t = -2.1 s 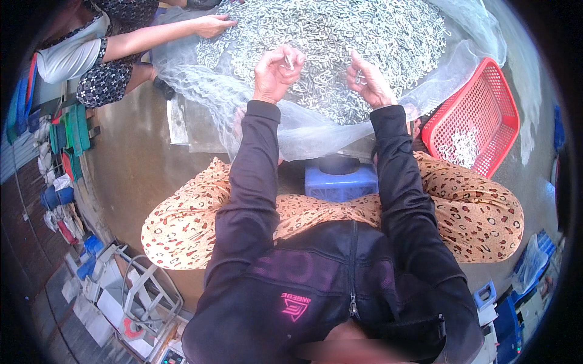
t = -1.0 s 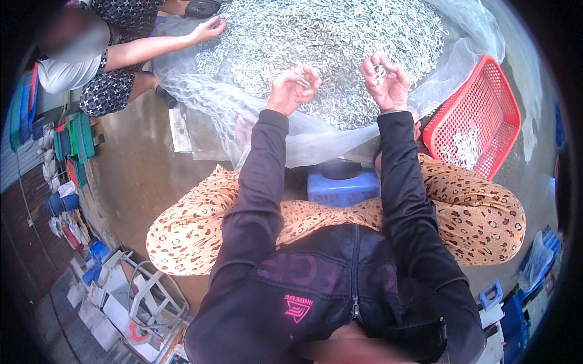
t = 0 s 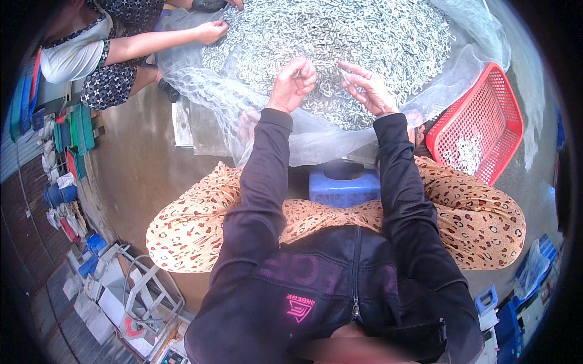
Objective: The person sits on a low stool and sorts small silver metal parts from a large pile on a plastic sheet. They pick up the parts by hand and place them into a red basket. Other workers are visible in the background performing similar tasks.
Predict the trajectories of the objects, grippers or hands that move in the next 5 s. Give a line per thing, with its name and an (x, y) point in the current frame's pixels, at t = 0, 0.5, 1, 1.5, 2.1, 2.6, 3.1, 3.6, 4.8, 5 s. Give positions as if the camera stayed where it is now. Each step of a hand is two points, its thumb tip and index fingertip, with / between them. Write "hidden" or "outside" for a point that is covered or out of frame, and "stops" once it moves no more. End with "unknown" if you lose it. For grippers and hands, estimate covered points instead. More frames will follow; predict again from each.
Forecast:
handful of small silver metal hooks: (347, 80) (360, 79) (354, 75) (356, 91) (362, 83) (366, 77) (370, 74) (385, 91) (349, 88) (361, 92)
few small silver metal hooks: (299, 73) (309, 70) (317, 68) hidden hidden hidden (300, 79) hidden hidden hidden
left hand: (301, 59)/(310, 69) (326, 89)/(322, 89) (317, 68)/(317, 66) (320, 63)/(323, 64) (332, 83)/(327, 79) (314, 54)/(310, 55) (309, 66)/(304, 68) (324, 93)/(319, 87) (340, 81)/(334, 78) (341, 66)/(338, 64)
right hand: (348, 76)/(341, 71) (365, 72)/(355, 69) (361, 69)/(353, 62) (346, 75)/(339, 78) (343, 72)/(347, 80) (362, 58)/(356, 60) (377, 56)/(358, 51) (380, 74)/(369, 71) (354, 67)/(336, 70) (353, 73)/(342, 72)

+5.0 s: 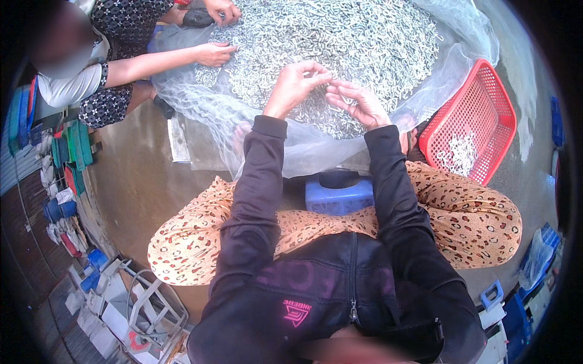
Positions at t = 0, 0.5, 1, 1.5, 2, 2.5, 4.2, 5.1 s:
handful of small silver metal hooks: (351, 101) (397, 74) hidden hidden hidden hidden hidden hidden
handful of small silver metal hooks: hidden hidden hidden hidden hidden (347, 96) hidden (357, 86)
left hand: (329, 77)/(327, 75) (304, 70)/(297, 70) (325, 92)/(323, 97) (285, 116)/(284, 108) (280, 107)/(261, 113) (329, 86)/(329, 91) (292, 108)/(289, 111) (286, 77)/(285, 80)
right hand: (343, 83)/(331, 82) (409, 63)/(394, 57) (479, 107)/(489, 104) (311, 128)/(310, 121) (320, 125)/(315, 116) (349, 89)/(344, 91) (349, 89)/(346, 90) (357, 73)/(355, 81)

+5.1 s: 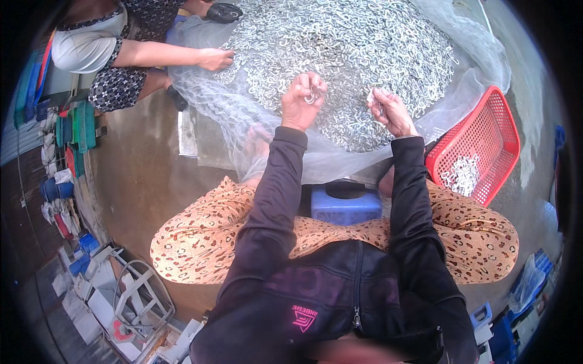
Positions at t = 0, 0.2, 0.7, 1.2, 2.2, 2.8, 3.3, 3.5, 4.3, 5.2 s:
handful of small silver metal hooks: (374, 101) (406, 104) (400, 102) (393, 101) hidden (359, 107) (421, 99) (415, 114) hidden (337, 88)
few small silver metal hooks: (310, 97) (308, 98) (303, 100) (300, 102) (321, 98) (331, 105) hidden hidden hidden hidden
left hand: (310, 84)/(308, 86) (347, 108)/(345, 108) (328, 102)/(318, 104) (309, 87)/(307, 94) (315, 94)/(314, 98) (323, 94)/(320, 99) (341, 108)/(331, 110) (331, 101)/(322, 102) (298, 101)/(290, 100) (300, 98)/(295, 101)
right hand: (376, 88)/(373, 96) (409, 88)/(405, 97) (393, 106)/(390, 111) (391, 90)/(389, 91) (353, 98)/(350, 101) (357, 90)/(346, 99) (426, 84)/(408, 77) (410, 100)/(402, 94) (387, 88)/(388, 87) (328, 67)/(322, 74)

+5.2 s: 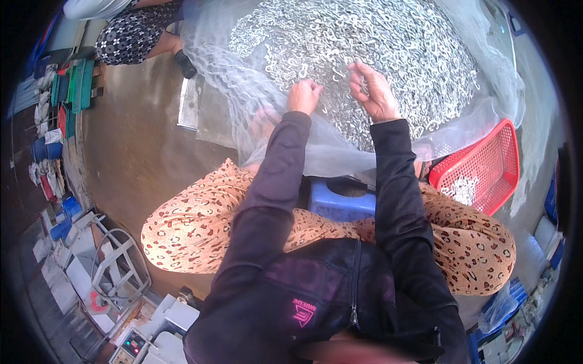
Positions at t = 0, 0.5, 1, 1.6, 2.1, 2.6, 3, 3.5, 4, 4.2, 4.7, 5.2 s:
handful of small silver metal hooks: (363, 86) hidden hidden (398, 93) (404, 106) (407, 110) (407, 106) (408, 102) (396, 102) (381, 107) hidden hidden
few small silver metal hooks: hidden hidden hidden hidden (330, 93) (318, 88) (307, 85) hidden hidden hidden hidden hidden
left hand: (318, 86)/(311, 88) (303, 94)/(293, 94) (352, 80)/(341, 89) (338, 95)/(330, 89) (336, 81)/(336, 83) (364, 98)/(355, 91) (305, 65)/(310, 81) (322, 114)/(319, 113) (335, 104)/(327, 97) (377, 109)/(379, 94) (353, 107)/(355, 93) (344, 80)/(346, 74)
right hand: (358, 62)/(350, 67) (347, 87)/(350, 76) (384, 86)/(381, 93) (380, 89)/(380, 91) (410, 89)/(401, 90) (402, 94)/(394, 90) (369, 99)/(373, 99) (416, 85)/(405, 80) (412, 88)/(394, 70) (392, 90)/(375, 77) (503, 162)/(496, 156) (408, 101)/(409, 93)

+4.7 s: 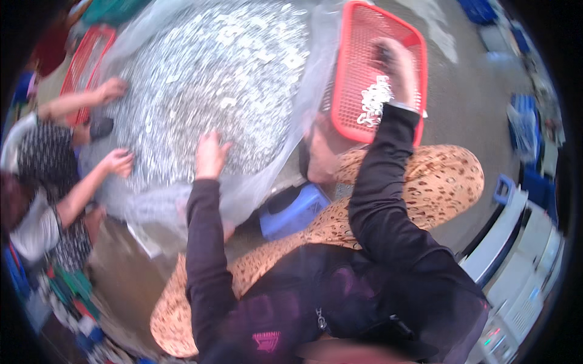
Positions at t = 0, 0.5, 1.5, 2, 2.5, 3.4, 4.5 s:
left hand: (228, 144)/(219, 133) (198, 139)/(196, 131) (215, 146)/(214, 150) (203, 159)/(202, 164) (209, 157)/(204, 162) (231, 136)/(228, 136) (208, 147)/(205, 151)
right hand: (382, 41)/(373, 44) (256, 94)/(253, 87) (229, 100)/(228, 106) (244, 138)/(241, 137) (239, 134)/(243, 131) (261, 107)/(269, 101) (234, 114)/(234, 110)

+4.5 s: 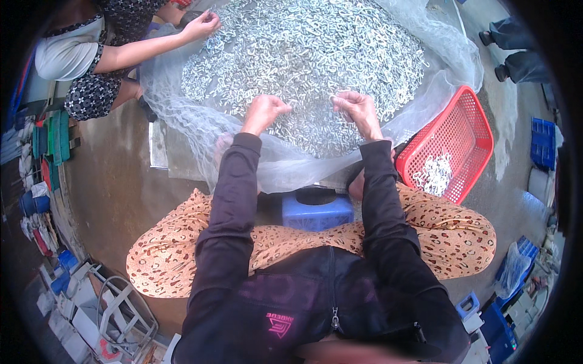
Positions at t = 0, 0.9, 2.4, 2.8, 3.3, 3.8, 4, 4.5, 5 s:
handful of small silver metal hooks: (339, 102) (369, 96) hidden hidden (404, 120) (403, 116) (391, 114) (367, 110) hidden
few small silver metal hooks: hidden (286, 118) (339, 85) hidden hidden hidden (297, 109) (310, 108) hidden
left hand: (289, 109)/(281, 110) (302, 110)/(302, 108) (337, 87)/(341, 88) (352, 94)/(345, 94) (337, 104)/(336, 96) (313, 112)/(308, 118) (313, 90)/(309, 101) (315, 113)/(313, 108) (312, 119)/(312, 114)
right hand: (335, 100)/(334, 97) (366, 80)/(368, 78) (366, 103)/(365, 105) (355, 113)/(361, 120) (415, 106)/(410, 115) (408, 97)/(402, 110) (353, 100)/(354, 103) (366, 96)/(364, 100) (342, 112)/(343, 115)

